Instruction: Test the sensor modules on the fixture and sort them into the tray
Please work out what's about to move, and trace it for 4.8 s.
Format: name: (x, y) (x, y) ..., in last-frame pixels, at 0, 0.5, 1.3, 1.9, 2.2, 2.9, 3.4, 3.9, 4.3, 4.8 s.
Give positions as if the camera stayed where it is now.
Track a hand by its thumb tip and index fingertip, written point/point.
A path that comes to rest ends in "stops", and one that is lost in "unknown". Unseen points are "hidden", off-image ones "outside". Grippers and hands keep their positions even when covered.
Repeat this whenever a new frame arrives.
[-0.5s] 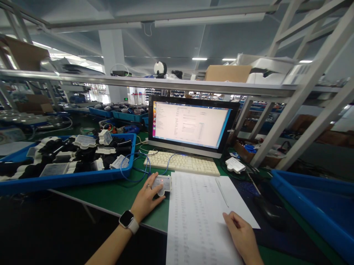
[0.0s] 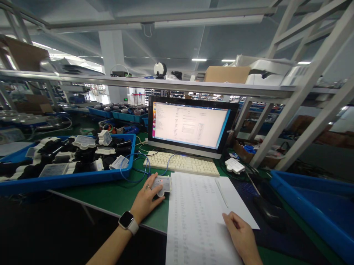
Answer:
blue test cable with probe: (147, 172) (147, 172) (145, 175) (145, 175) (145, 172) (157, 172) (158, 173) (156, 177) stops
left hand: (161, 196)/(163, 187) (162, 196)/(163, 187) (148, 179)/(146, 177) (146, 180)/(143, 177) (146, 176)/(145, 174) (156, 176)/(157, 171) (156, 177)/(156, 171) (155, 182)/(155, 175) stops
right hand: (223, 213)/(234, 228) (223, 214)/(234, 228) (224, 214)/(235, 228) (224, 214)/(234, 228) (225, 214)/(235, 228) (225, 213)/(234, 228) (226, 213)/(236, 229) (261, 206)/(263, 199) (259, 208)/(258, 199) (259, 208)/(258, 199)

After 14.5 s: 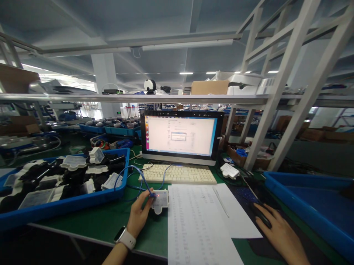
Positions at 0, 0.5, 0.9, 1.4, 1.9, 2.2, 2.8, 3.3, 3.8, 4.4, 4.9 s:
blue test cable with probe: (152, 194) (151, 194) (152, 194) (152, 195) (151, 195) (152, 195) (151, 196) (152, 195) (139, 191) (145, 201) (145, 201)
black computer mouse: (263, 216) (262, 216) (262, 215) (263, 215) (263, 215) (263, 215) (263, 215) (262, 214) (252, 212) (266, 217) (266, 217)
left hand: (152, 199)/(153, 192) (152, 199)/(153, 193) (152, 199)/(153, 193) (152, 200)/(154, 193) (152, 200)/(154, 193) (151, 200)/(154, 193) (151, 199)/(153, 193) (151, 200)/(153, 193) (141, 194)/(139, 188) (143, 196)/(142, 190) (214, 232)/(214, 219)
right hand: (257, 215)/(254, 205) (257, 215)/(253, 204) (258, 214)/(255, 203) (258, 214)/(255, 204) (258, 214)/(255, 204) (258, 214)/(255, 204) (258, 214)/(255, 204) (258, 214)/(255, 204) (244, 207)/(242, 202) (216, 193)/(221, 198) (209, 196)/(212, 199)

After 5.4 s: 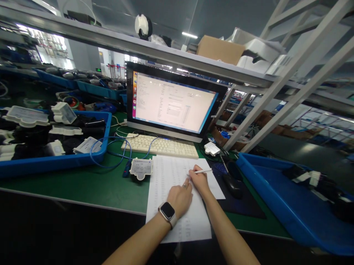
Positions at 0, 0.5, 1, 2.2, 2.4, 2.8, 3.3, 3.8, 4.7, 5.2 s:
white pen: (201, 172) (202, 172) (202, 171) (214, 172) (210, 172) (209, 169) (209, 171) stops
right hand: (191, 171)/(194, 176) (191, 171)/(194, 176) (192, 171)/(195, 175) (201, 165)/(203, 170) (199, 165)/(200, 165) (197, 166)/(198, 166) (197, 168)/(198, 172) (198, 170)/(200, 173) (196, 172)/(199, 176) (197, 172)/(200, 176)

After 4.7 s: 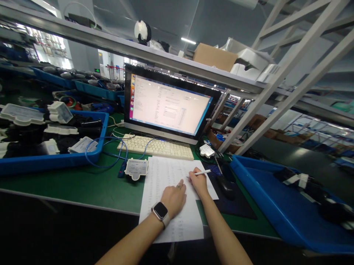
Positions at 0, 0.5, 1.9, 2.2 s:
right hand: (191, 173)/(193, 177) (192, 173)/(194, 178) (195, 172)/(197, 177) (197, 166)/(199, 174)

